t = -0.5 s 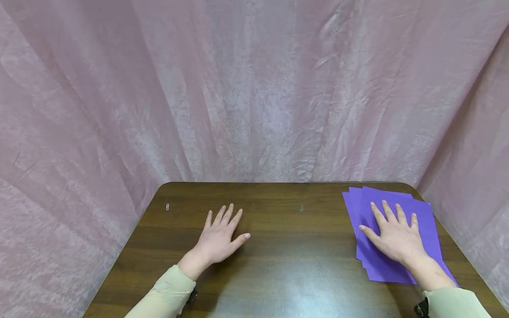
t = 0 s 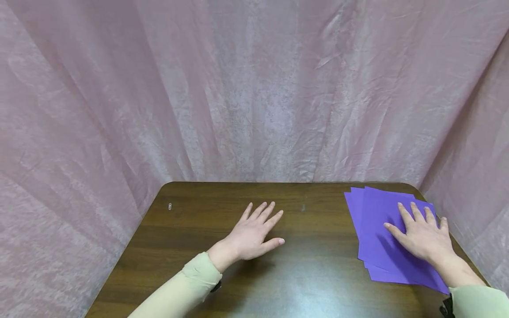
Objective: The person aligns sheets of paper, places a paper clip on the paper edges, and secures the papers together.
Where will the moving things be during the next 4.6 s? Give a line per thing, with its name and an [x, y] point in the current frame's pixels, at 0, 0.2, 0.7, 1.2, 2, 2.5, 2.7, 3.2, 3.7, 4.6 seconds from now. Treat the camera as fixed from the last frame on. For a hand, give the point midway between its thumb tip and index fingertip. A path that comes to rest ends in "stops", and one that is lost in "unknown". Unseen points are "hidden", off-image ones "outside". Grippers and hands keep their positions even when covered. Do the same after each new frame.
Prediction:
stack of purple paper sheets: [398, 232] [398, 232] [398, 232] [398, 232] [398, 232] [396, 231] [392, 231] [380, 232] [375, 232] [366, 232]
left hand: [280, 225] [298, 232] [338, 255] unknown
right hand: [389, 212] [393, 211] [397, 210] [398, 211] [399, 212] [396, 216] [392, 216] [380, 215] stops

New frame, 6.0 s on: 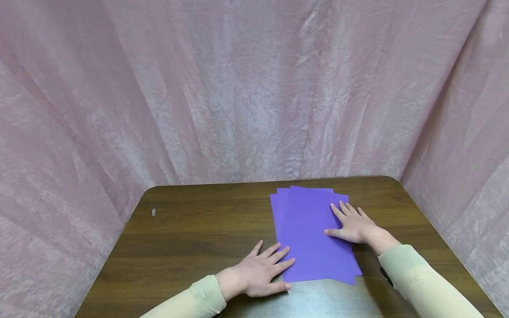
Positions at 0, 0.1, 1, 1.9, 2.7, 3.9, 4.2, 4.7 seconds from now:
stack of purple paper sheets: [313, 231] [308, 231] [276, 235] [266, 236] stops
right hand: [326, 216] [321, 217] [289, 220] unknown

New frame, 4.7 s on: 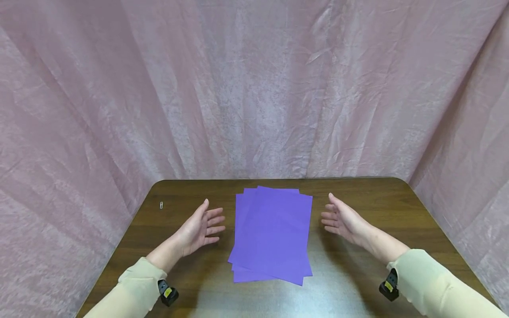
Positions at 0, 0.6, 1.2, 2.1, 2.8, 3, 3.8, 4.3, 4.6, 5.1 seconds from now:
left hand: [214, 205] [217, 207] [216, 209] [220, 209] stops
right hand: [324, 201] [321, 208] [320, 208] [317, 210] [315, 211] [313, 210] [315, 209] [314, 209] [310, 211] [297, 224]

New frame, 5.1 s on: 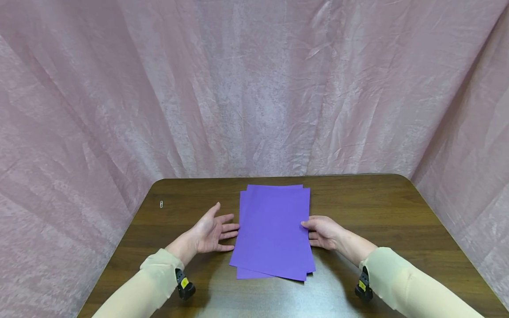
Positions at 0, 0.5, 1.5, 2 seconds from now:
left hand: [225, 209] [224, 210] [242, 218] [244, 216]

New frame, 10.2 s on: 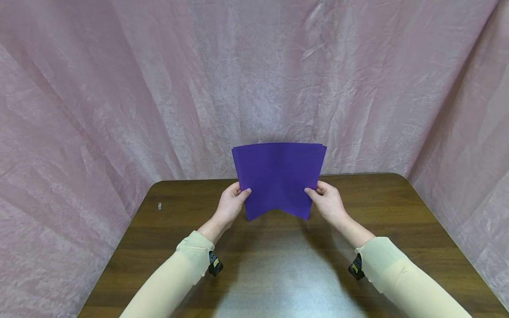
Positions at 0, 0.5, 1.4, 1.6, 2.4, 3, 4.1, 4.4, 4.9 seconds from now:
right hand: [302, 188] [301, 186] [301, 184] [301, 184] [302, 180] [301, 186] [292, 146] [250, 157] [266, 151]

